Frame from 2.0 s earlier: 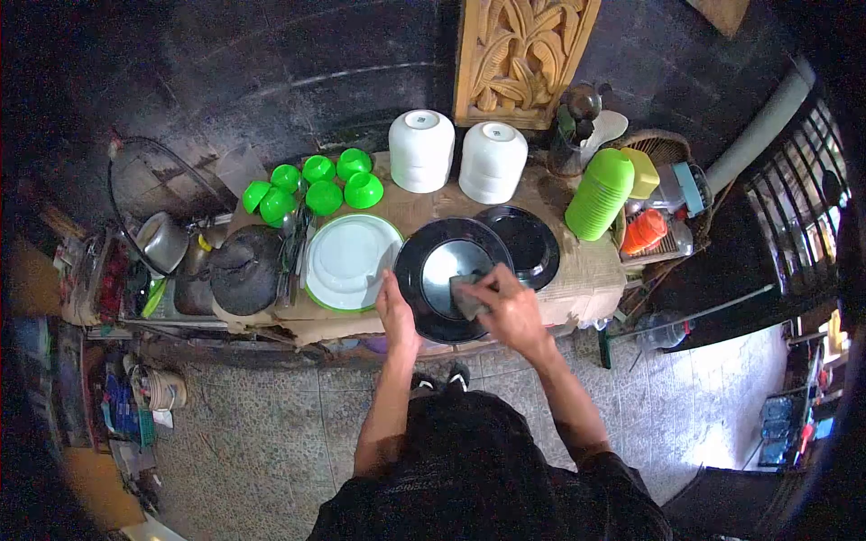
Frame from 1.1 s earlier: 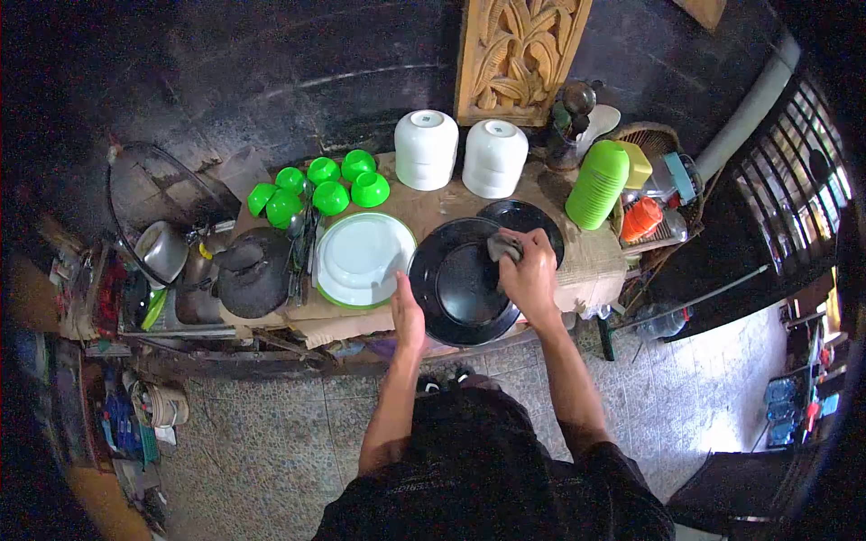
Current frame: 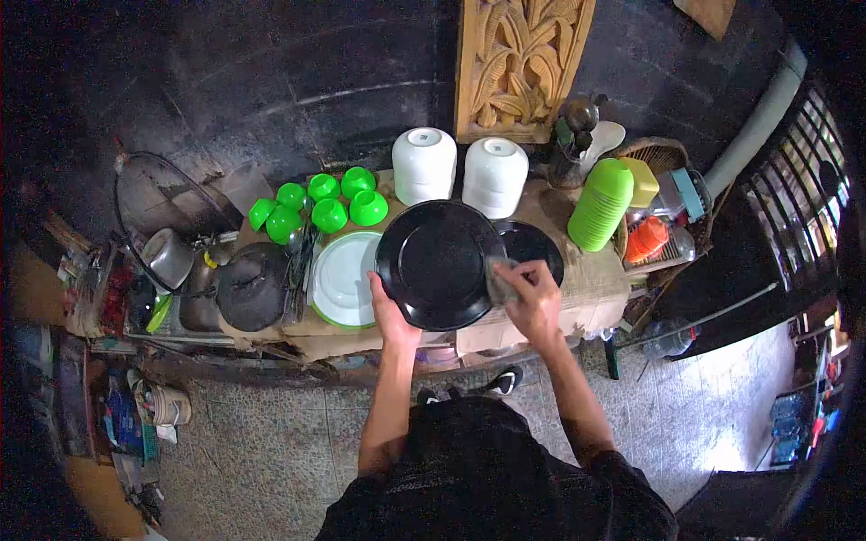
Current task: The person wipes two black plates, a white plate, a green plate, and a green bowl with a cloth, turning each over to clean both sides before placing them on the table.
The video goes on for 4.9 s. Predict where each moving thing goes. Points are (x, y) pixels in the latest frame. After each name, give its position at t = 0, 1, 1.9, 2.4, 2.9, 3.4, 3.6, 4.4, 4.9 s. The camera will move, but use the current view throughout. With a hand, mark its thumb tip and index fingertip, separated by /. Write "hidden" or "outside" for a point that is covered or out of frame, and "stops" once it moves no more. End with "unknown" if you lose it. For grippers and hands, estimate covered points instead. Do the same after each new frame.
black plate: (441, 265) (436, 261) (458, 268) (476, 281) (464, 272) (485, 292) (478, 268) (454, 260) (515, 267)
grey cloth: (501, 280) (461, 292) (470, 281) (516, 236) (461, 302) (483, 242) (435, 283) (513, 276) (563, 291)
left hand: (372, 272)/(400, 257) (365, 267)/(391, 257) (388, 267)/(415, 255) (409, 268)/(425, 268) (396, 265)/(420, 259) (420, 271)/(440, 271) (403, 272)/(432, 261) (385, 271)/(410, 251) (454, 273)/(458, 268)
right hand: (504, 296)/(496, 268) (475, 303)/(451, 282) (490, 300)/(464, 284) (519, 243)/(523, 221) (475, 315)/(453, 290) (487, 255)/(489, 228) (445, 305)/(438, 272) (511, 297)/(517, 261) (559, 301)/(562, 282)

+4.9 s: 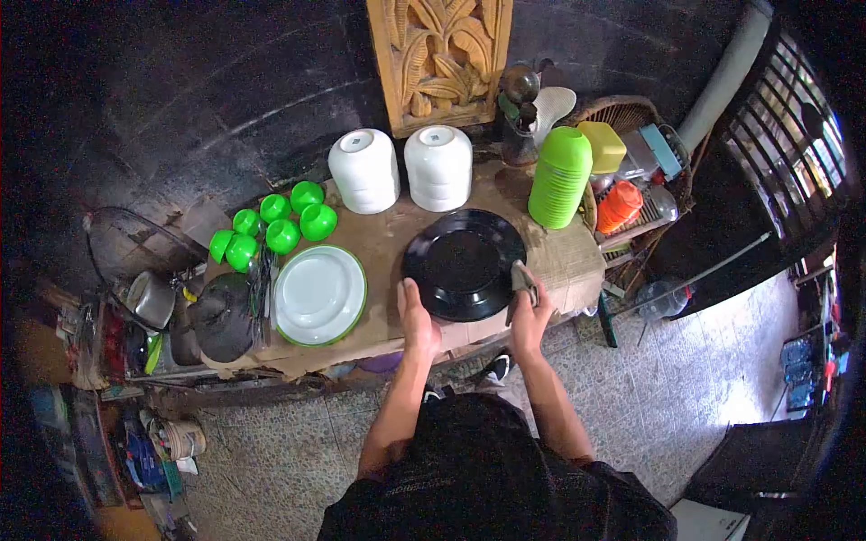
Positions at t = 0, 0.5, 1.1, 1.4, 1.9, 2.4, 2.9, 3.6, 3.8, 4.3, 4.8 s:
white plate: (319, 293) (319, 293) (319, 293) (321, 293) (333, 291) (339, 287) (371, 279) (368, 278) (366, 280) (401, 290) (352, 262)
grey cloth: (522, 281) (533, 256) (483, 250) (388, 261) (366, 276) (377, 280) (365, 308) (369, 317) (408, 277) (367, 268) (388, 326)
left hand: (403, 279)/(410, 270) (456, 281)/(449, 303) (317, 295)/(298, 302) (310, 310)/(278, 326) (331, 309)/(297, 312) (293, 306)/(291, 294) (302, 303)/(324, 282) (298, 303)/(322, 281) (294, 307)/(317, 282) (329, 299)/(367, 278) (284, 305)/(309, 274)
right hand: (519, 293)/(520, 271) (532, 262)/(533, 258) (488, 266)/(488, 238) (385, 270)/(385, 251) (366, 283)/(365, 265) (387, 291)/(380, 267) (384, 332)/(356, 301) (393, 334)/(364, 307) (418, 293)/(404, 263) (374, 286)/(365, 260) (395, 340)/(372, 316)

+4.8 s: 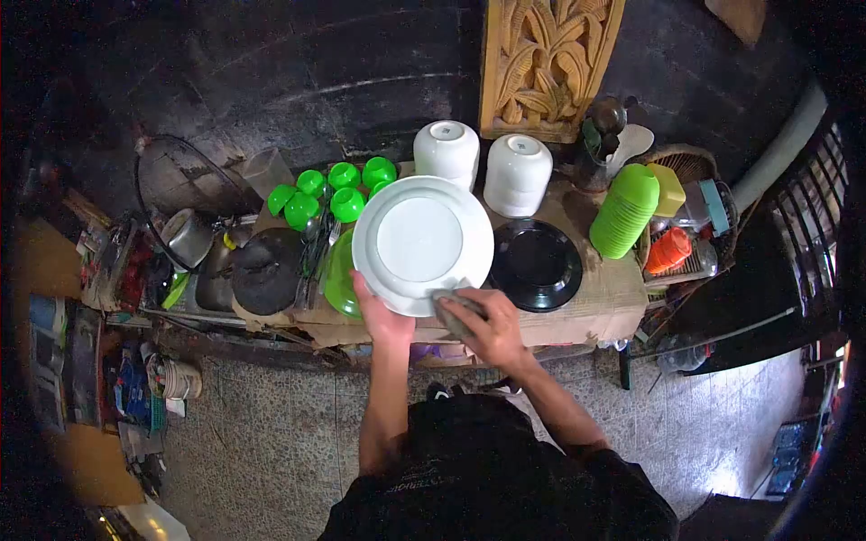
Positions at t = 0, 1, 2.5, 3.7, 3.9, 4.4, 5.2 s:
white plate: (422, 245) (444, 260) (439, 264) (455, 269) (436, 263) (449, 268) (445, 255)
grey cloth: (455, 312) (427, 304) (415, 304) (456, 261) (444, 294) (444, 281) (467, 287)
left hand: (350, 269)/(379, 245) (372, 275)/(405, 256) (371, 276)/(409, 256) (378, 272)/(410, 255) (360, 273)/(393, 250) (374, 271)/(406, 252) (373, 262)/(403, 242)
right hand: (455, 328)/(443, 299) (446, 321)/(428, 292) (429, 323)/(414, 292) (459, 290)/(453, 247) (456, 320)/(439, 284) (452, 309)/(439, 272) (475, 309)/(464, 273)

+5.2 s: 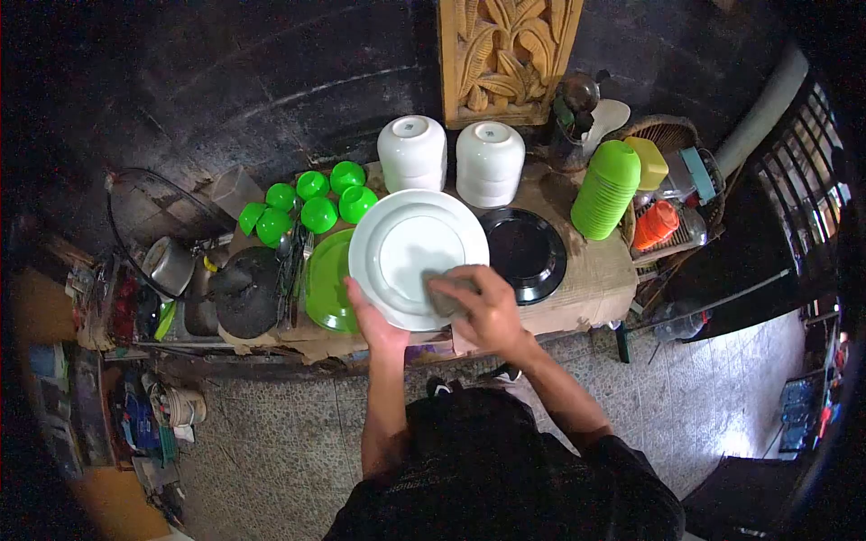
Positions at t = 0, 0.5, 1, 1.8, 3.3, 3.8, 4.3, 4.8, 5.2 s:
white plate: (419, 260) (453, 275) (403, 250) (479, 263) (511, 257) stops
green plate: (352, 279) (352, 279) (352, 279) (352, 279) (353, 279) (354, 279) (354, 276) (384, 275) (438, 287)
grey cloth: (444, 293) (450, 237) (439, 321) (543, 287) (501, 264) (458, 275) (466, 271) (481, 268) (427, 272)
left hand: (346, 276)/(375, 251) (388, 275)/(417, 260) (333, 284)/(360, 256) (407, 270)/(416, 260) (347, 298)/(310, 306) (345, 322)/(328, 331) (344, 323)/(351, 325) (341, 314)/(341, 303) (361, 297)/(380, 284)
right hand: (455, 314)/(438, 280) (457, 257)/(449, 225) (452, 331)/(430, 311) (539, 304)/(543, 274) (508, 276)/(500, 251) (468, 289)/(457, 265) (472, 284)/(464, 261) (486, 279)/(478, 257) (438, 294)/(427, 259)

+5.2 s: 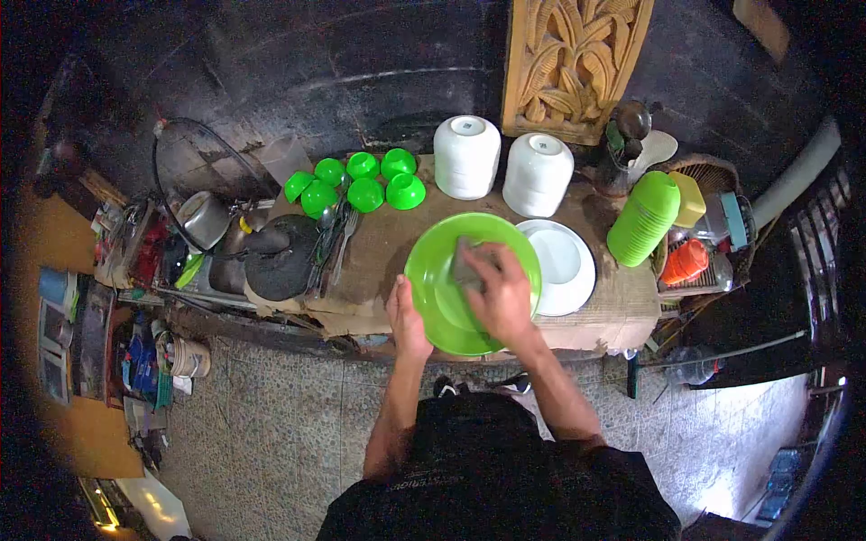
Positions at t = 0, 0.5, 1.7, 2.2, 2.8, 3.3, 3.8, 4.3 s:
green plate: (471, 283) (453, 275) (450, 261) (437, 257) (461, 276) (435, 263) (436, 266) (456, 272)
grey cloth: (467, 264) (479, 269) (421, 313) (502, 275) (425, 280) (473, 275) (462, 287) (424, 291)
left hand: (398, 277)/(417, 269) (377, 275)/(396, 264) (377, 270)/(412, 259) (358, 273)/(389, 252) (386, 277)/(420, 261) (357, 277)/(390, 253) (359, 277)/(389, 257) (384, 274)/(412, 261)
right hand: (474, 287)/(469, 251) (489, 291)/(479, 254) (434, 338)/(419, 303) (512, 291)/(506, 259) (435, 296)/(426, 265) (475, 297)/(468, 263) (476, 302)/(458, 276) (437, 307)/(425, 278)

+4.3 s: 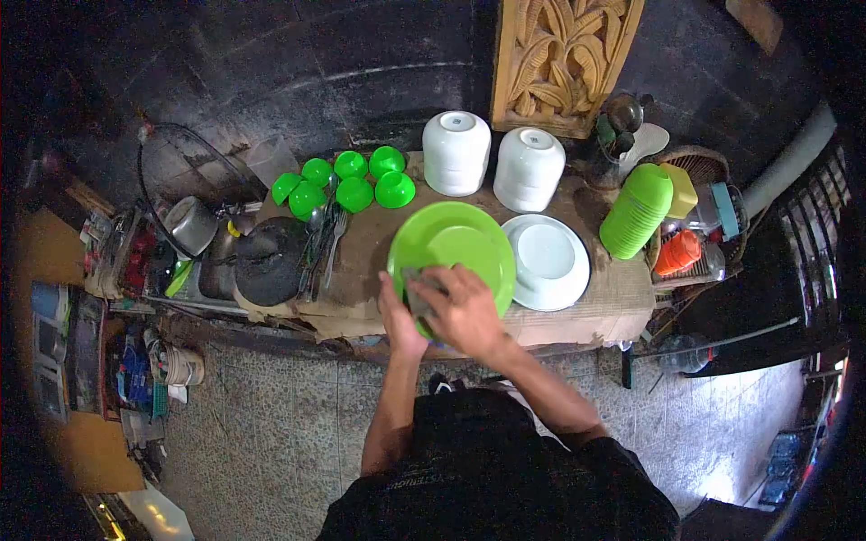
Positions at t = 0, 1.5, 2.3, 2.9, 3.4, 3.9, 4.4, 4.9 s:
green plate: (451, 270) (428, 259) (444, 272) (446, 273) (414, 260) (415, 260) (468, 268) (542, 262)
grey cloth: (419, 292) (431, 312) (485, 256) (472, 258) (463, 311) (431, 336) (547, 277) (605, 260)
left hand: (377, 276)/(404, 261) (349, 277)/(380, 252) (362, 278)/(397, 258) (365, 275)/(401, 258) (345, 279)/(372, 256) (345, 288)/(370, 258) (394, 271)/(417, 258) (493, 249)/(486, 255)
right hand: (433, 308)/(419, 279) (446, 332)/(423, 303) (492, 276)/(484, 241) (480, 284)/(468, 247) (474, 331)/(456, 302) (441, 361)/(424, 326) (549, 286)/(547, 261) (602, 269)/(603, 257)

